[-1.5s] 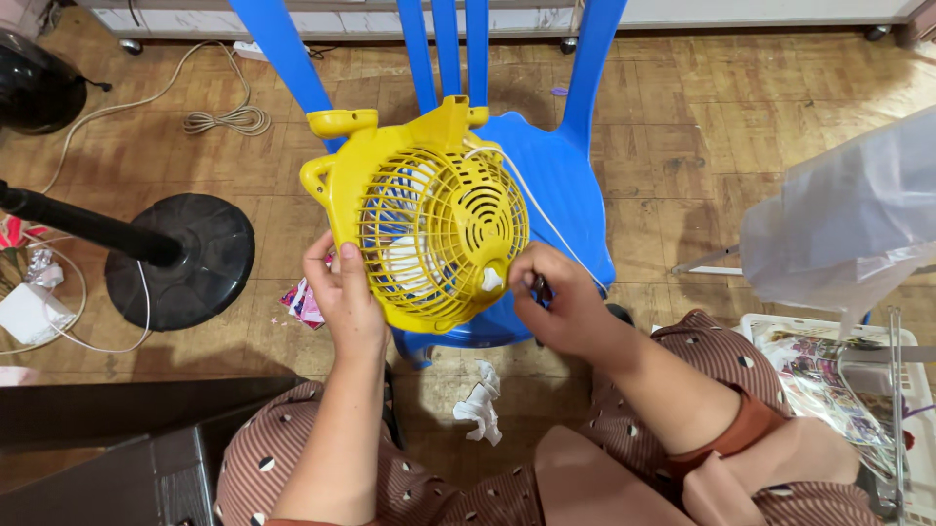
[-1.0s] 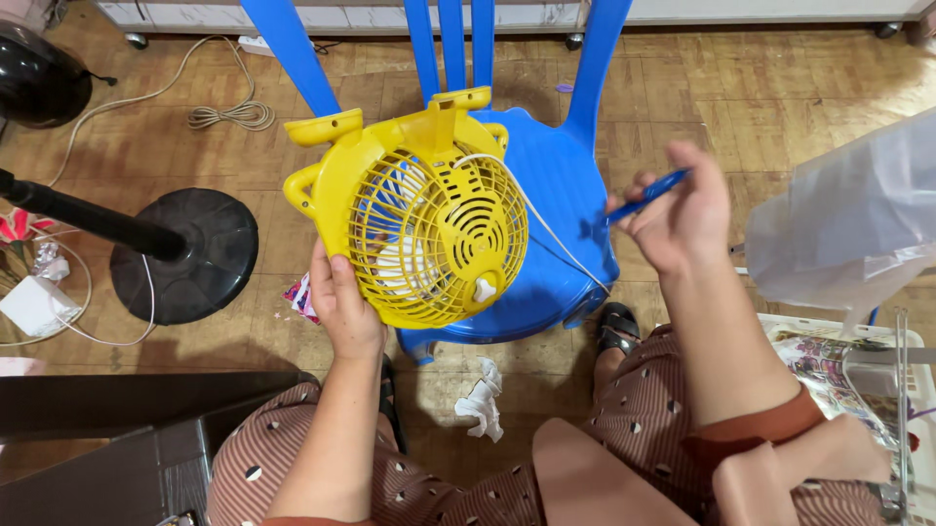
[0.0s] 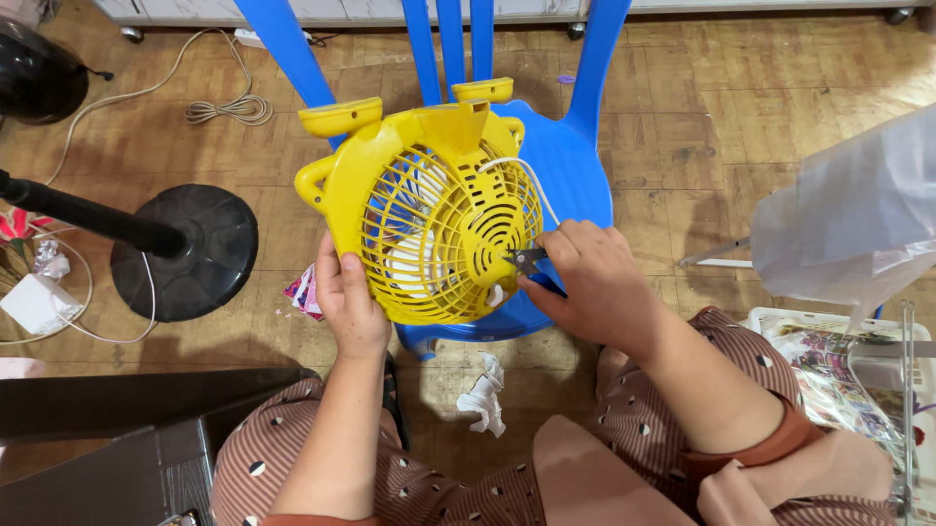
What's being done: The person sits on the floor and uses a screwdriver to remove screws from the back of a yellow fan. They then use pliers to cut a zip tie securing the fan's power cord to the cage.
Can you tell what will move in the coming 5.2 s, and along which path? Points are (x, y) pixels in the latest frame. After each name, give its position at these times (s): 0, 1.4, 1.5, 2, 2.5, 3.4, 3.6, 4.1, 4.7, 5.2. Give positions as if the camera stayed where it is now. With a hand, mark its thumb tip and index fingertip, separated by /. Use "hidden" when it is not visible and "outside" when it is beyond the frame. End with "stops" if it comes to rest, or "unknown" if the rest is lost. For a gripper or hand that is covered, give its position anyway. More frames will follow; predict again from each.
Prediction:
blue-handled cutting pliers: (537, 264) (538, 262) (539, 258) (558, 248) (549, 252) (534, 251) (531, 248) (530, 250) (538, 247) (542, 247)
left hand: (349, 256)/(346, 221) (354, 247)/(346, 205) (355, 246)/(348, 207) (354, 245)/(345, 207) (346, 245)/(343, 212) (350, 245)/(344, 211) (350, 246)/(343, 209) (345, 240)/(340, 205) (356, 235)/(348, 199) (365, 228)/(358, 190)
right hand: (527, 284)/(543, 248) (527, 282)/(539, 263) (525, 275)/(542, 245) (541, 275)/(559, 241) (532, 275)/(544, 240) (519, 270)/(543, 226) (519, 267)/(542, 235) (519, 273)/(538, 232) (527, 268)/(541, 215) (528, 269)/(545, 218)

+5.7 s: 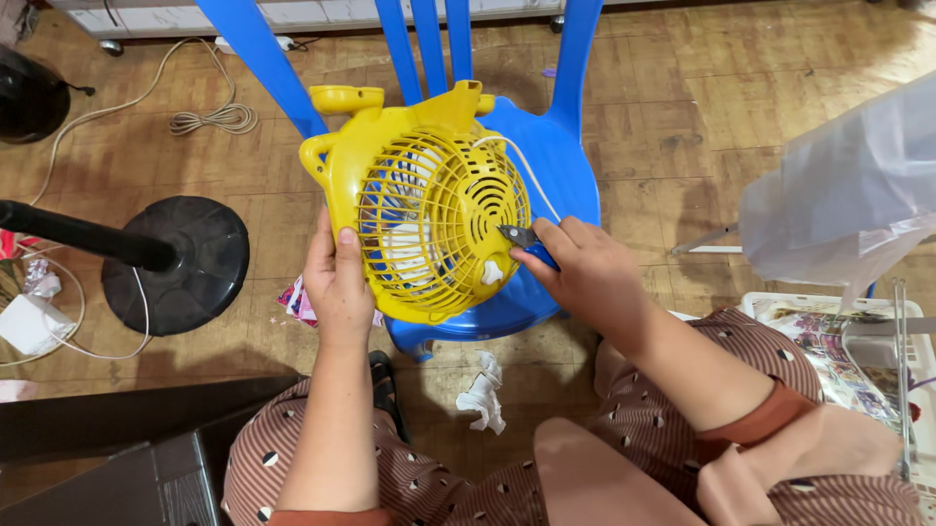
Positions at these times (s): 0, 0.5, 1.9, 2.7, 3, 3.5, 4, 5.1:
blue-handled cutting pliers: (529, 244) (539, 239) (532, 245) (539, 250) (531, 249) (530, 250) (551, 253) (536, 269)
right hand: (517, 258)/(540, 226) (529, 262)/(538, 220) (520, 265)/(535, 221) (525, 281)/(542, 234) (518, 277)/(536, 229) (524, 274)/(539, 233) (551, 282)/(541, 227) (527, 296)/(550, 256)

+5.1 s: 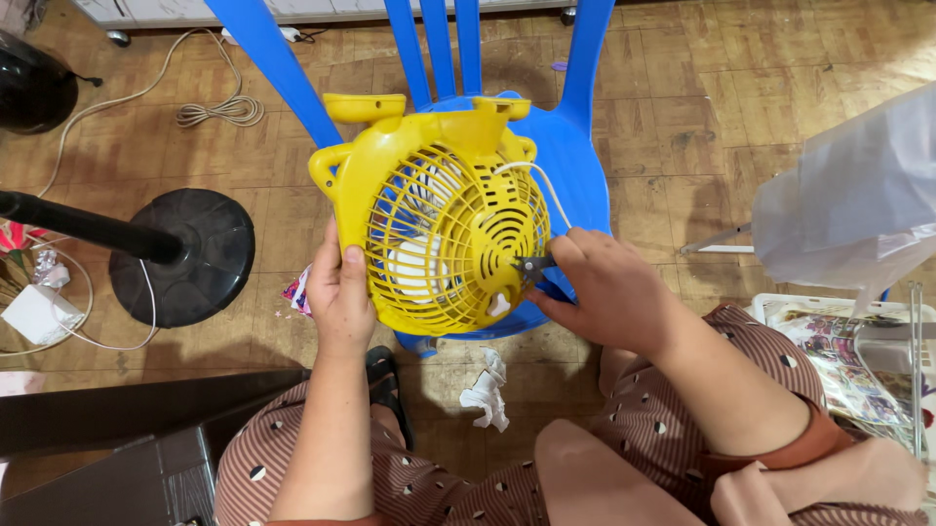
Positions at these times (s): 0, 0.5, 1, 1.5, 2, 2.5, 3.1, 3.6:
blue-handled cutting pliers: (544, 272) (544, 275) (540, 271) (557, 259) (541, 264) (547, 278) (551, 265) (520, 308)
right hand: (534, 299)/(559, 258) (538, 296)/(568, 277) (527, 297)/(543, 279) (542, 283)/(561, 240) (530, 291)/(555, 252) (533, 299)/(564, 270) (534, 287)/(534, 276) (518, 325)/(514, 239)

